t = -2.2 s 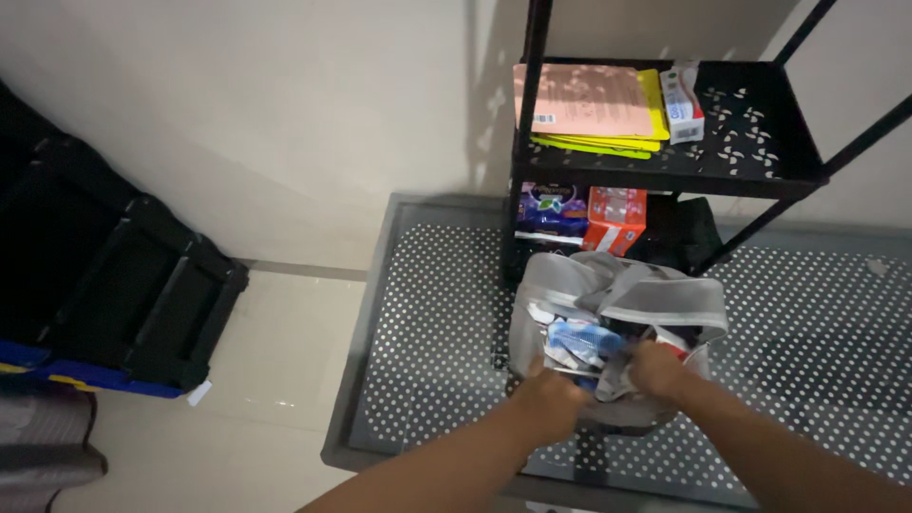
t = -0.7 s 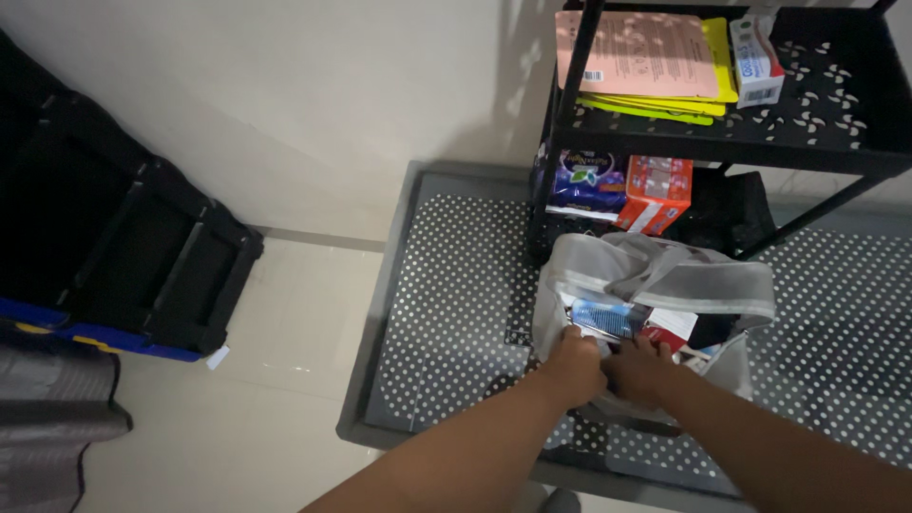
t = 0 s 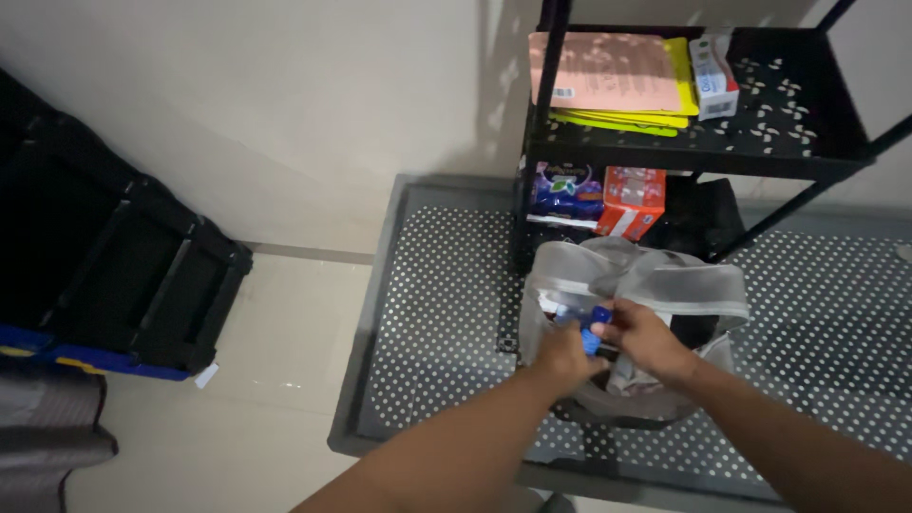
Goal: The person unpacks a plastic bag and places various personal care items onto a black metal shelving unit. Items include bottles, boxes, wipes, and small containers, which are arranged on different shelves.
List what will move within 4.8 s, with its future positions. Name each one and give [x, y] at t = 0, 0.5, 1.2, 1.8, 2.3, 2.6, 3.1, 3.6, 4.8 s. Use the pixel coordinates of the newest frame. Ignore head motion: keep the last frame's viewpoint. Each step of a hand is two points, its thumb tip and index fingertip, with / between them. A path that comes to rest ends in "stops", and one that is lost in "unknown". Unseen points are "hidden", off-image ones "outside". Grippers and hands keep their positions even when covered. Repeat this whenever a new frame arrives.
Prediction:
small blue bottle: [594, 332] [586, 325] [583, 318] [575, 296] [561, 313] [561, 312] [563, 321] [558, 317] [569, 311]
small white tube: hidden hidden hidden [581, 338] [568, 356] [572, 358] [570, 368] [565, 367] [581, 366]
left hand: [603, 365]/[580, 337] [594, 347]/[575, 322] [601, 332]/[583, 345] [588, 291]/[588, 301] [573, 310]/[578, 322] [574, 309]/[581, 320] [576, 318]/[585, 333] [570, 315]/[579, 331] [586, 311]/[594, 331]
right hand: [595, 326]/[592, 314] [637, 380]/[636, 364] [609, 377]/[609, 375] [612, 344]/[605, 341] [598, 368]/[592, 340] [595, 371]/[589, 335] [603, 366]/[592, 341] [601, 356]/[589, 333] [601, 346]/[597, 314]

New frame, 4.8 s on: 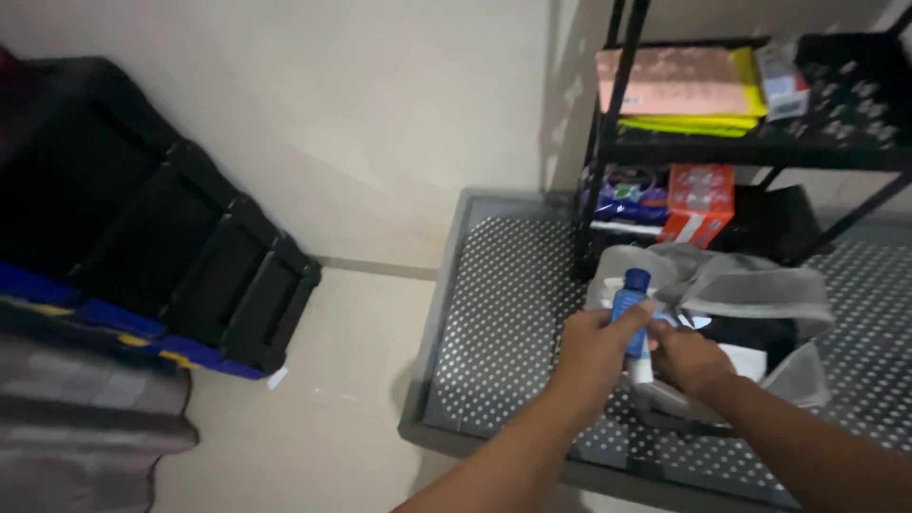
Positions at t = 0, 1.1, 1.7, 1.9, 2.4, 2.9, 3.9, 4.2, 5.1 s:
small blue bottle: [630, 308] outside outside outside outside outside outside outside outside
small white tube: [641, 361] [852, 4] outside outside outside outside outside outside outside
left hand: [647, 307]/[654, 329] outside outside outside outside outside outside outside outside
right hand: [657, 358]/[652, 325] outside outside outside outside outside outside outside outside

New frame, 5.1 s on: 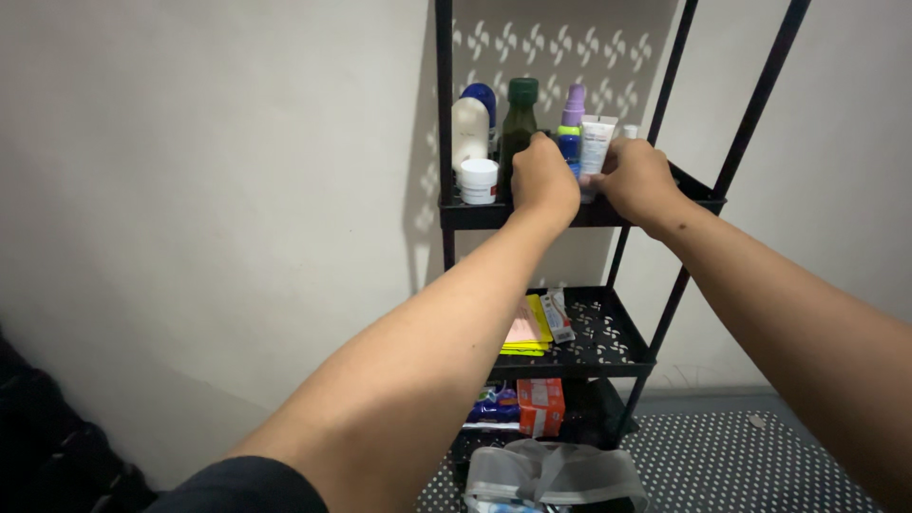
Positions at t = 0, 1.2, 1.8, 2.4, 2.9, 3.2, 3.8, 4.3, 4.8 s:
translucent gray bag: [553, 480] [553, 480] outside outside outside outside outside outside outside
left hand: [550, 154]/[549, 152] [599, 419]/[573, 438] outside outside outside/[434, 512] outside outside [473, 471]/[499, 487] [480, 447]/[502, 460]
right hand: [584, 181]/[594, 165] [654, 448]/[658, 466] outside outside outside [551, 485]/[552, 463] outside/[529, 501] outside/[504, 493] [499, 495]/[503, 500]

